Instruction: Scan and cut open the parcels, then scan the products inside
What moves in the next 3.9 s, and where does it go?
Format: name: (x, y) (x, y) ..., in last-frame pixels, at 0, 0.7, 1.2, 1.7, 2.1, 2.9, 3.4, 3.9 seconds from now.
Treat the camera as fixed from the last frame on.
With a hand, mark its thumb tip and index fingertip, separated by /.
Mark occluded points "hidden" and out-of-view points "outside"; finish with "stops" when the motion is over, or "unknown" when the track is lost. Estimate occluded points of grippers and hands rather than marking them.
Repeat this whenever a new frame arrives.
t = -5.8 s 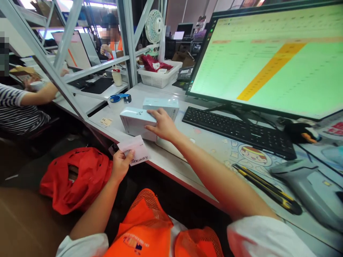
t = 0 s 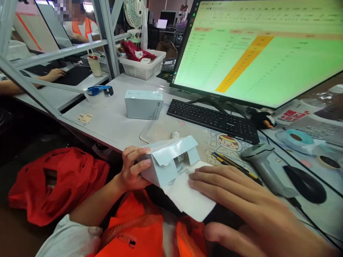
light blue product box with open flap: (170, 164) (170, 164) (170, 167) (163, 172) (122, 147) (141, 115) (146, 114) (155, 120)
closed light blue product box: (144, 104) (144, 104) (144, 104) (144, 104) (141, 105) (208, 116) (222, 131) (191, 121)
left hand: (156, 174)/(149, 162) (157, 169)/(155, 166) (157, 163)/(144, 150) (156, 167)/(138, 148) (118, 157)/(100, 139) (141, 117)/(125, 105) (139, 114)/(135, 114) (152, 133)/(152, 120)
right hand: (203, 230)/(184, 182) (183, 222)/(177, 187) (190, 247)/(165, 188) (190, 209)/(184, 195) (149, 103)/(149, 88) (224, 132)/(203, 126) (234, 148)/(215, 140) (210, 138)/(195, 129)

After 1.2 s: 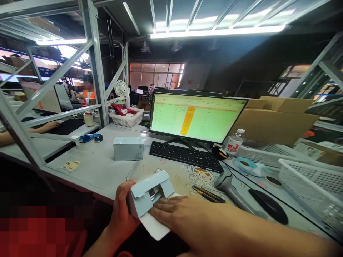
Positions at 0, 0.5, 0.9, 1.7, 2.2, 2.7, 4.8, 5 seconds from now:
light blue product box with open flap: (150, 196) (145, 200) (111, 187) (127, 156) (131, 156) (138, 160) (117, 149) (115, 149)
closed light blue product box: (129, 148) (129, 148) (127, 148) (174, 154) (187, 164) (164, 159) (130, 167) (128, 166)
gray barcode scanner: (234, 191) (234, 191) (234, 191) (234, 191) (234, 191) (234, 191) (201, 190) (206, 183)
left hand: (142, 201)/(130, 184) (142, 205)/(125, 184) (106, 198)/(90, 182) (127, 158)/(113, 149) (125, 156)/(121, 156) (136, 170)/(136, 160) (129, 180)/(104, 160) (128, 180)/(100, 162)
right hand: outside/(150, 222) (161, 220)/(161, 217) (133, 146)/(132, 135) (183, 164)/(174, 161) (194, 176)/(185, 172) (175, 170)/(168, 164) (205, 201)/(201, 195) (207, 192)/(202, 185)

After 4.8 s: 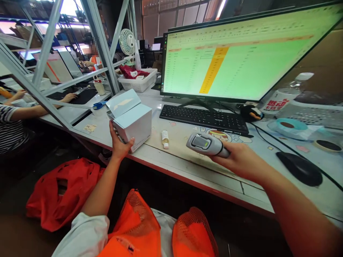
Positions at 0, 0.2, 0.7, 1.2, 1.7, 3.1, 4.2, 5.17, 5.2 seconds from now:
gray barcode scanner: (208, 146) (215, 140) (224, 143) (217, 148) (239, 141) (255, 155) stops
small bottle with white cap: (165, 139) (165, 139) (176, 140) (182, 144) (173, 137) (165, 132) stops
left hand: (136, 138)/(111, 122) (135, 138)/(109, 123) (173, 143)/(173, 137) (173, 147)/(183, 143) (178, 142)/(176, 134) (224, 133)/(226, 132) (234, 133)/(237, 125) stops
right hand: (210, 156)/(208, 152) (215, 148)/(212, 143) (223, 151)/(222, 148) (222, 159)/(218, 156) (239, 150)/(240, 145) (294, 160)/(291, 154) stops

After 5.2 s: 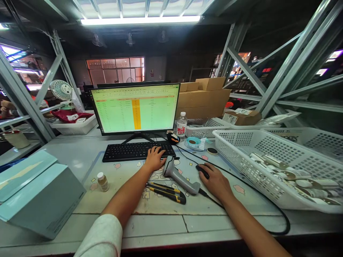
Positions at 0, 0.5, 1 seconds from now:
left hand: (165, 158)/(165, 151) (164, 156)/(163, 150) (158, 174)/(157, 172)

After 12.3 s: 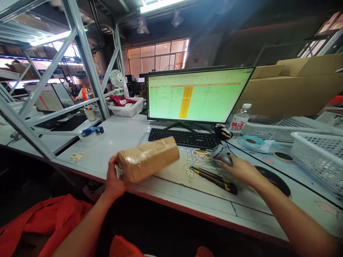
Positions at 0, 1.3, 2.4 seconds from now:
gray barcode scanner: (222, 156) (232, 166) (232, 166)
yellow and black utility knife: (214, 179) (200, 172) (172, 143)
brown taped cardboard parcel: (147, 159) (139, 149) (148, 159)
left hand: (135, 173)/(120, 156) (129, 164)/(110, 145) (142, 177)/(131, 153)
right hand: (225, 163)/(226, 165) (200, 173)/(196, 165) (178, 150)/(172, 135)

